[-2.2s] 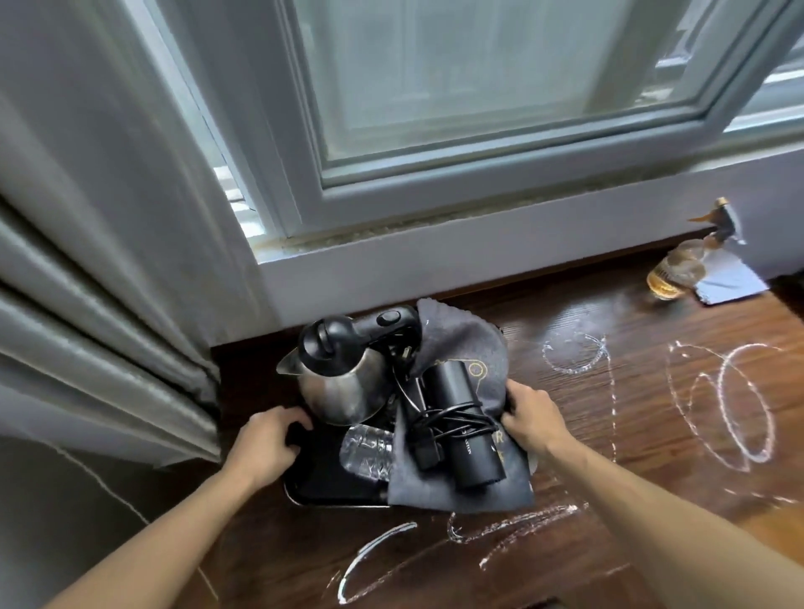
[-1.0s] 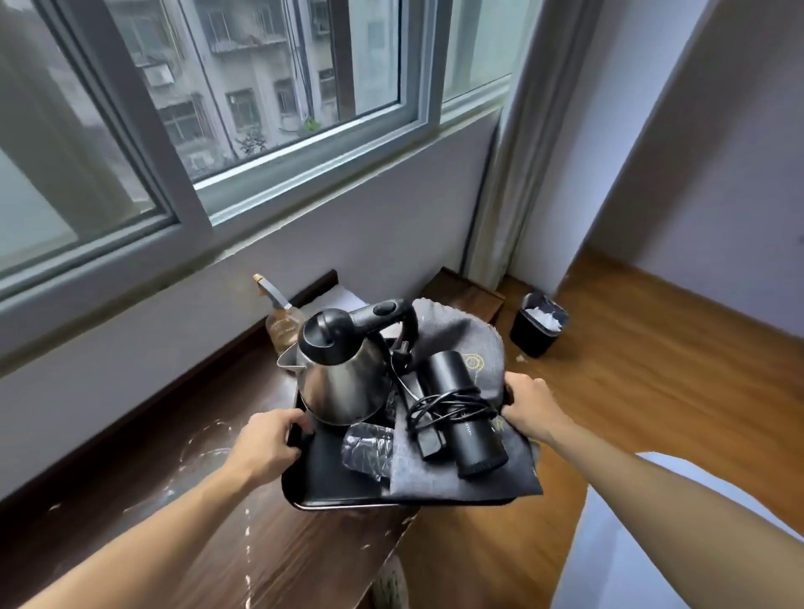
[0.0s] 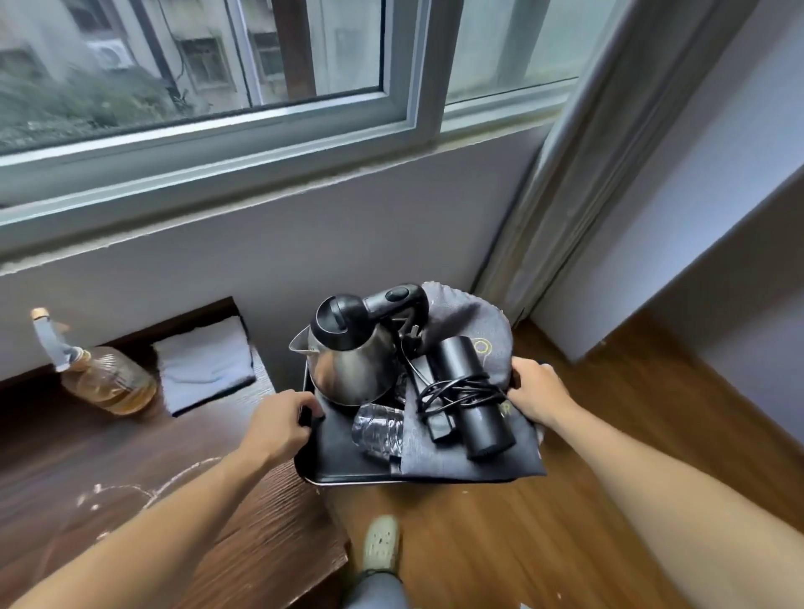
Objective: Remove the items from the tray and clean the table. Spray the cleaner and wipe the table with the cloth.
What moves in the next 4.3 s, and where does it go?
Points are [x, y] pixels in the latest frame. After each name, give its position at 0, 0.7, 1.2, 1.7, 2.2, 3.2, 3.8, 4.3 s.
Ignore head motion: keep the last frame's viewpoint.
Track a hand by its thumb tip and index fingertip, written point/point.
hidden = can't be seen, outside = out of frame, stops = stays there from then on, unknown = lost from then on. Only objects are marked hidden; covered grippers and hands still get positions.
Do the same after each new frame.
black tray loaded with kettle, hair dryer, pouch and water bottle: [412, 402] [428, 362] [408, 371] [406, 369] [407, 367] stops
left hand: [299, 435]/[322, 422] [363, 397]/[370, 390] [362, 409]/[365, 400] [363, 404]/[365, 396] [363, 389]/[356, 387] [356, 382]/[345, 400] [108, 578]/[108, 596] [56, 559]/[50, 573]
right hand: [507, 390]/[503, 381] [483, 338]/[477, 334] [450, 343]/[447, 340] [446, 340]/[441, 337] [445, 337]/[437, 336] [377, 359]/[375, 362] [213, 487]/[219, 483] [122, 515]/[141, 500]

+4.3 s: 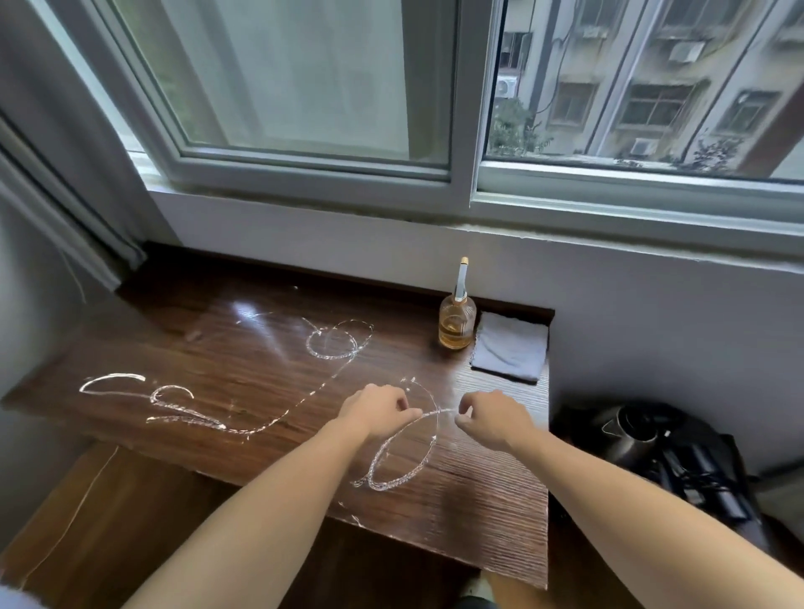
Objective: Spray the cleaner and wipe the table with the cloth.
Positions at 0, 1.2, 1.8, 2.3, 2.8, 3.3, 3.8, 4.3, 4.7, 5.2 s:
clear amber spray bottle: [457, 316] [460, 320] [398, 355] [360, 407] [312, 453] [297, 479] [278, 483] [276, 492] [262, 495] [240, 499]
pale blue cleaning cloth: [510, 347] [510, 347] [512, 350] [523, 374] [507, 442] [494, 489] [493, 488] [496, 491] [520, 472] [515, 444]
left hand: [422, 407]/[406, 411] [471, 301]/[469, 279] [422, 310]/[423, 301] [389, 351]/[393, 342] [354, 403]/[357, 407] [339, 433]/[332, 442] [324, 433]/[316, 441] [327, 436]/[322, 446] [320, 454]/[314, 456] [301, 454]/[300, 457]
right hand: [455, 411]/[461, 410] [481, 398]/[481, 394] [487, 341]/[499, 324] [505, 365]/[508, 359] [488, 438]/[492, 431] [455, 505]/[465, 490] [447, 466]/[479, 454] [450, 470]/[492, 458] [482, 442]/[517, 438] [476, 415]/[510, 411]

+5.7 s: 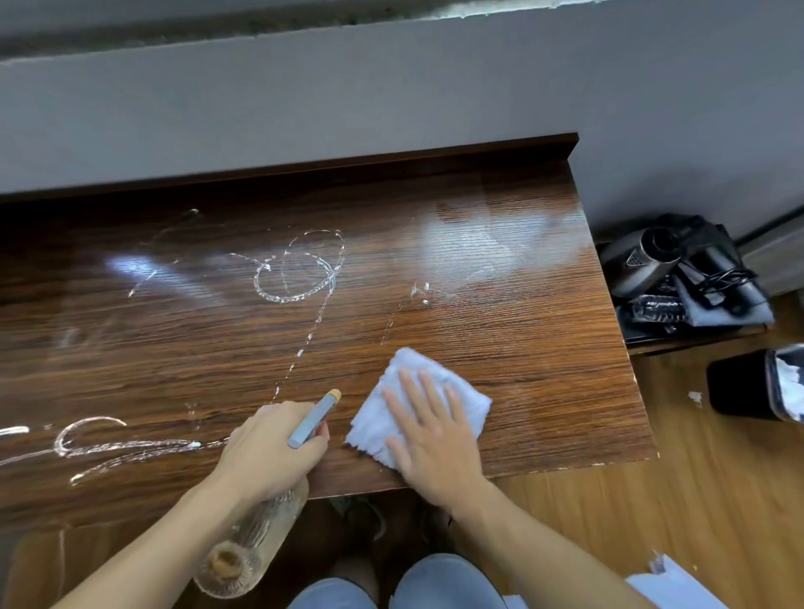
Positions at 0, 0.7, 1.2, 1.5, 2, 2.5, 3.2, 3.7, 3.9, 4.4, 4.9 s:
clear amber spray bottle: [261, 515] [248, 506] [236, 510] [236, 491] [224, 474] [199, 458] [156, 431] [154, 404] [135, 405] [130, 407] [90, 419]
pale blue cleaning cloth: [417, 409] [396, 439] [401, 332] [397, 382] [365, 389] [458, 289] [453, 283] [410, 230] [320, 266] [429, 246] [239, 295]
left hand: [321, 426]/[316, 434] [306, 421]/[305, 428] [296, 424]/[291, 433] [290, 408]/[290, 421] [274, 393]/[268, 409] [236, 369]/[236, 386] [186, 340]/[192, 352] [198, 334]/[206, 331] [185, 337]/[193, 336] [187, 348]/[198, 341] [146, 354]/[151, 354]
right hand: [394, 433]/[395, 386] [372, 465]/[367, 418] [375, 350]/[384, 308] [376, 407]/[372, 362] [339, 419]/[341, 370] [427, 286]/[450, 258] [418, 279]/[444, 260] [380, 223]/[401, 200] [291, 280]/[302, 243] [401, 246]/[422, 221] [211, 316]/[221, 278]

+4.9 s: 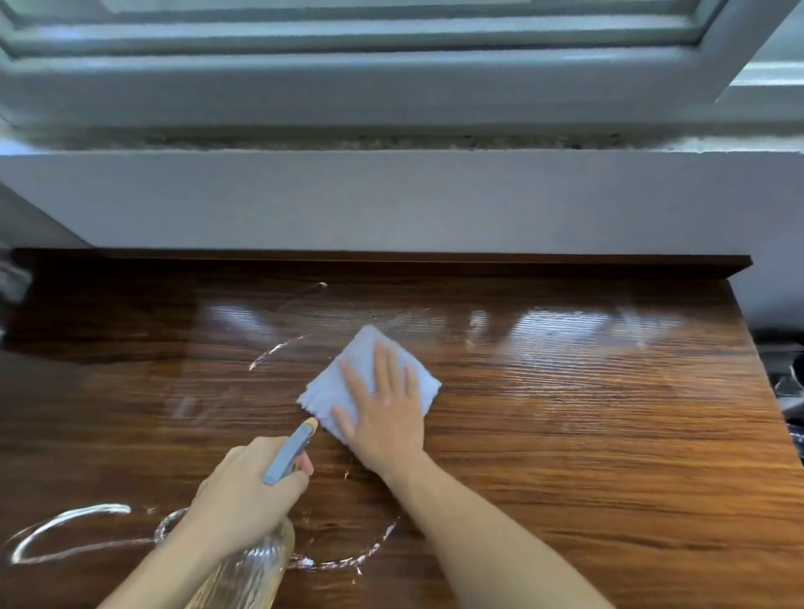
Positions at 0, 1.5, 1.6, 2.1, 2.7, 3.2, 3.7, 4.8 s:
clear amber spray bottle: [249, 559] [174, 463] [169, 462] [101, 487] [65, 518] [80, 563] [219, 541] outside
pale blue cleaning cloth: [369, 387] [386, 348] [385, 348] [304, 324] [336, 342] [290, 427] [505, 348] [347, 516]
left hand: [303, 472]/[310, 475] [225, 376]/[227, 387] [219, 376]/[223, 389] [142, 436]/[159, 410] [121, 446]/[138, 425] [148, 473]/[163, 464] [267, 471]/[288, 469] [233, 517]/[234, 530]
right hand: [340, 409]/[352, 364] [354, 354]/[374, 315] [354, 354]/[375, 314] [272, 330]/[301, 288] [309, 356]/[329, 309] [260, 457]/[281, 397] [476, 347]/[504, 311] [310, 542]/[340, 479]

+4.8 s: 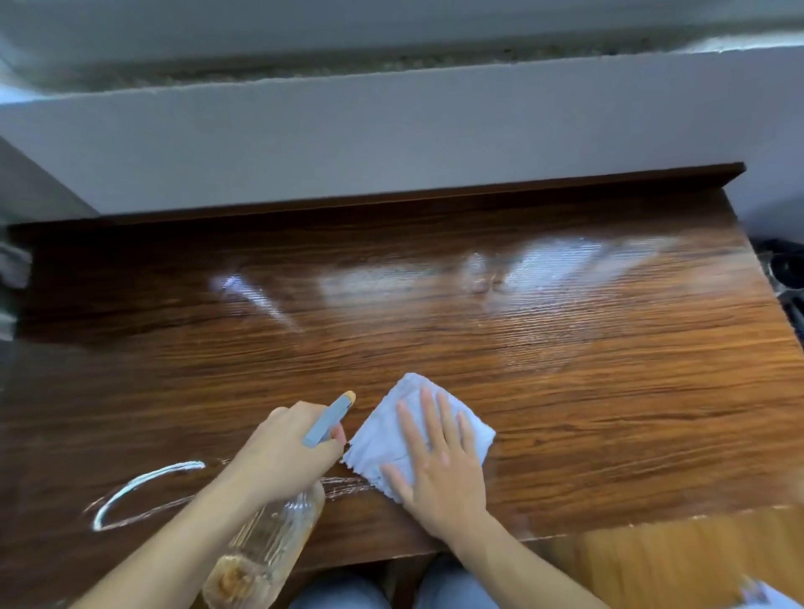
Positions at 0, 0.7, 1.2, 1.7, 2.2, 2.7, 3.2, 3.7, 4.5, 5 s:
clear amber spray bottle: [274, 525] [292, 597] outside outside outside outside outside outside outside outside
pale blue cleaning cloth: [418, 436] [615, 386] [599, 448] [477, 479] [357, 499] [555, 468] [342, 476] [335, 478] [333, 447] [127, 494]
left hand: [331, 439]/[334, 451] [366, 496]/[354, 508] [322, 561]/[315, 566] [238, 574]/[230, 583] [212, 590]/[208, 602] [207, 598]/outside [156, 606]/outside outside outside outside
right hand: [388, 463]/[405, 406] [583, 380]/[615, 347] [563, 439]/[601, 409] [441, 476]/[483, 440] [323, 522]/[345, 463] [519, 454]/[563, 430] [305, 491]/[335, 440] [305, 498]/[325, 446] [296, 448]/[336, 407] [83, 522]/[123, 459]

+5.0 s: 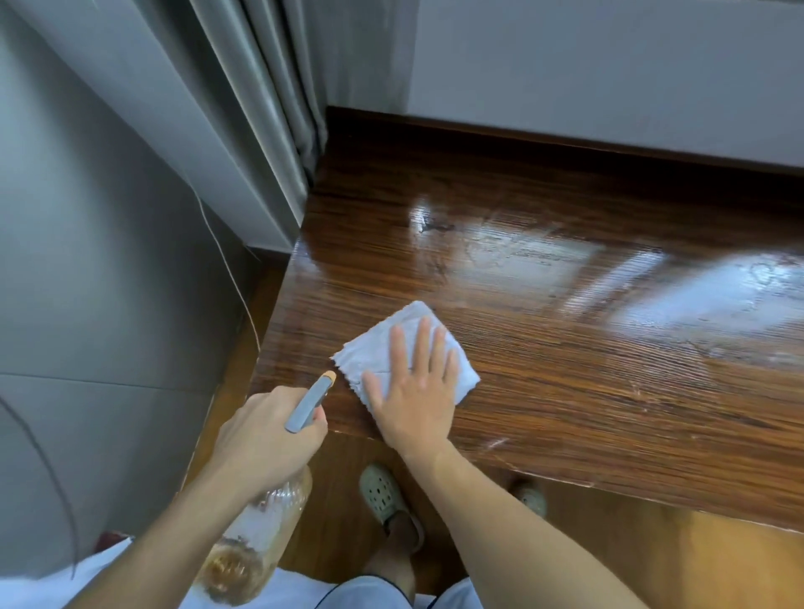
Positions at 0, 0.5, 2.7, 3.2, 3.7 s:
clear amber spray bottle: [261, 519] [234, 497] [200, 461] [216, 493] [302, 528]
pale blue cleaning cloth: [406, 360] [374, 373] [375, 262] [327, 397] [518, 447]
left hand: [326, 402]/[315, 414] [304, 389]/[289, 411] [234, 404]/[231, 408] [269, 416]/[265, 427] [374, 436]/[367, 450]
right hand: [372, 371]/[402, 330] [348, 380]/[360, 340] [355, 261]/[362, 231] [293, 436]/[288, 392] [505, 464]/[509, 424]

